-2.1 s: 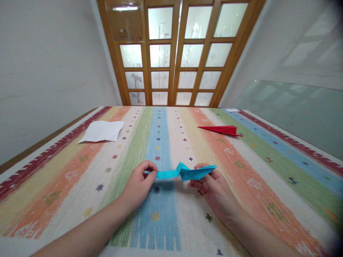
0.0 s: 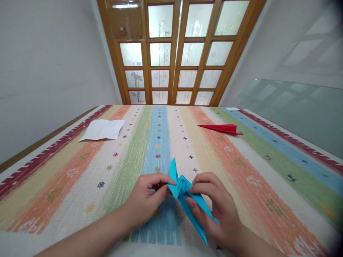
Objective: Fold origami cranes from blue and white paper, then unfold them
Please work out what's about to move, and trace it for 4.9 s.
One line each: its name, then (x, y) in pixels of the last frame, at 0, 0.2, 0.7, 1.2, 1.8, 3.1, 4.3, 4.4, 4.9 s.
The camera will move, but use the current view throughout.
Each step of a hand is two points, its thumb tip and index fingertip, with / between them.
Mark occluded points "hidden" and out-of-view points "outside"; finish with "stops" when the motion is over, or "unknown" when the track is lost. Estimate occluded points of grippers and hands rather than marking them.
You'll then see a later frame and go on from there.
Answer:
blue origami paper: (183, 190) (182, 188) (177, 185) (181, 181) (186, 179) (181, 172) (184, 198) (182, 197) (178, 191)
left hand: (172, 187)/(176, 189) (171, 183)/(174, 187) (169, 180)/(168, 182) (167, 176)/(170, 177) (173, 188)/(170, 188) (163, 177)/(163, 180) (173, 197)/(171, 187) (172, 195)/(171, 184) (165, 183)/(170, 184)
right hand: (190, 198)/(190, 193) (192, 190)/(190, 178) (194, 173)/(187, 172) (195, 167)/(192, 173) (195, 169)/(194, 165) (189, 174)/(190, 182) (188, 208)/(182, 208) (189, 207)/(183, 209) (186, 202)/(181, 202)

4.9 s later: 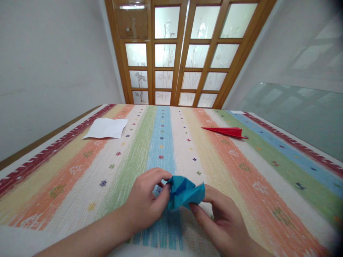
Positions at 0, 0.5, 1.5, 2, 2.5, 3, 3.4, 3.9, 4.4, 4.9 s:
blue origami paper: (183, 193) (180, 188) (177, 186) (176, 188) (176, 191) (176, 178) (179, 180) (174, 204) (178, 206) (178, 206)
left hand: (170, 185)/(175, 186) (173, 176)/(165, 176) (170, 177)/(166, 179) (171, 180)/(167, 183) (171, 182)/(167, 187) (165, 166)/(159, 173) (166, 171)/(159, 175) (169, 172)/(167, 179) (171, 175)/(167, 183) (172, 177)/(172, 184)
right hand: (191, 206)/(186, 206) (190, 188)/(183, 180) (186, 192)/(178, 184) (185, 198)/(178, 188) (182, 202)/(181, 197) (195, 174)/(197, 182) (197, 173)/(201, 180) (191, 194)/(197, 199) (197, 194)/(202, 197) (195, 188)/(194, 189)

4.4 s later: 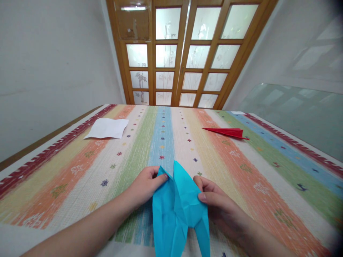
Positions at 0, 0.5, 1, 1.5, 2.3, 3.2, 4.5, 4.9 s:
blue origami paper: (179, 206) (180, 206) (175, 195) (176, 193) (185, 179) (184, 175) (184, 204) (178, 187)
left hand: (172, 175)/(168, 183) (173, 177)/(173, 185) (165, 166)/(166, 171) (165, 165)/(163, 172) (177, 190)/(178, 186) (172, 177)/(166, 181) (165, 187)/(177, 185) (155, 163)/(156, 174)
right hand: (198, 194)/(203, 197) (196, 189)/(195, 190) (190, 185)/(195, 186) (193, 180)/(196, 181) (203, 178)/(201, 170) (202, 177)/(203, 167) (204, 217)/(192, 221) (211, 212)/(200, 219)

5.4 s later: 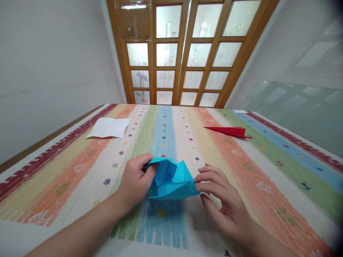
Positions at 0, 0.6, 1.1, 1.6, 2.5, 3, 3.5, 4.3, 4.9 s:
blue origami paper: (170, 180) (179, 197) (176, 208) (177, 211) (182, 193) (188, 183) (189, 175) (187, 179) (185, 173)
left hand: (157, 162)/(157, 170) (167, 180)/(174, 179) (167, 177)/(176, 183) (168, 176)/(175, 182) (169, 169)/(171, 163) (179, 183)/(175, 181) (173, 179)/(164, 180) (173, 172)/(171, 176) (163, 159)/(160, 164)
right hand: (205, 197)/(195, 193) (192, 234)/(184, 214) (191, 200)/(185, 175) (185, 222)/(176, 198) (183, 197)/(178, 183) (193, 184)/(187, 175) (200, 174)/(200, 184) (194, 175)/(197, 185) (195, 174)/(194, 184)

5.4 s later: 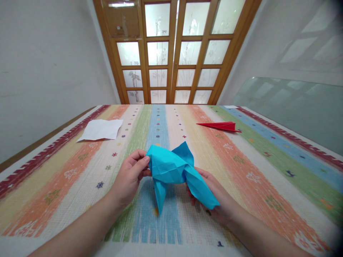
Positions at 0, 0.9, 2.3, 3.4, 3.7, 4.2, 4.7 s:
blue origami paper: (176, 170) (174, 179) (189, 196) (184, 178) (176, 191) (177, 178) (179, 168)
left hand: (152, 156)/(150, 161) (157, 167)/(162, 161) (176, 225)/(185, 244) (167, 182)/(167, 185) (168, 174)/(166, 168) (158, 161)/(157, 169) (154, 157)/(153, 166)
right hand: (186, 171)/(185, 180) (182, 177)/(187, 188) (199, 178)/(194, 181) (201, 177)/(197, 172) (201, 194)/(189, 188) (199, 181)/(196, 175) (203, 171)/(203, 169)

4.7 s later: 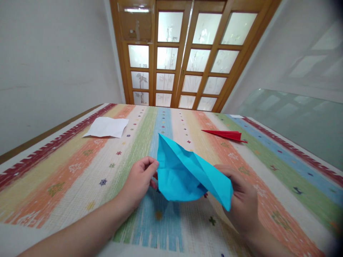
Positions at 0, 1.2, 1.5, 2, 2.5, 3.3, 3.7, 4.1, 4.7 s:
blue origami paper: (186, 173) (185, 173) (180, 173) (176, 177) (176, 179) (185, 169) (176, 176) (172, 178) (172, 179)
left hand: (162, 160)/(159, 168) (173, 191)/(177, 176) (167, 185)/(181, 186) (171, 194)/(186, 198) (167, 202)/(179, 208) (155, 180)/(164, 188) (153, 188)/(162, 203) (168, 197)/(174, 184) (169, 185)/(170, 166)
right hand: (211, 179)/(211, 177) (203, 168)/(200, 177) (194, 175)/(192, 173) (191, 183)/(188, 168) (201, 173)/(196, 162) (209, 162)/(208, 152) (200, 176)/(195, 160) (191, 187)/(186, 169) (181, 193)/(181, 171)

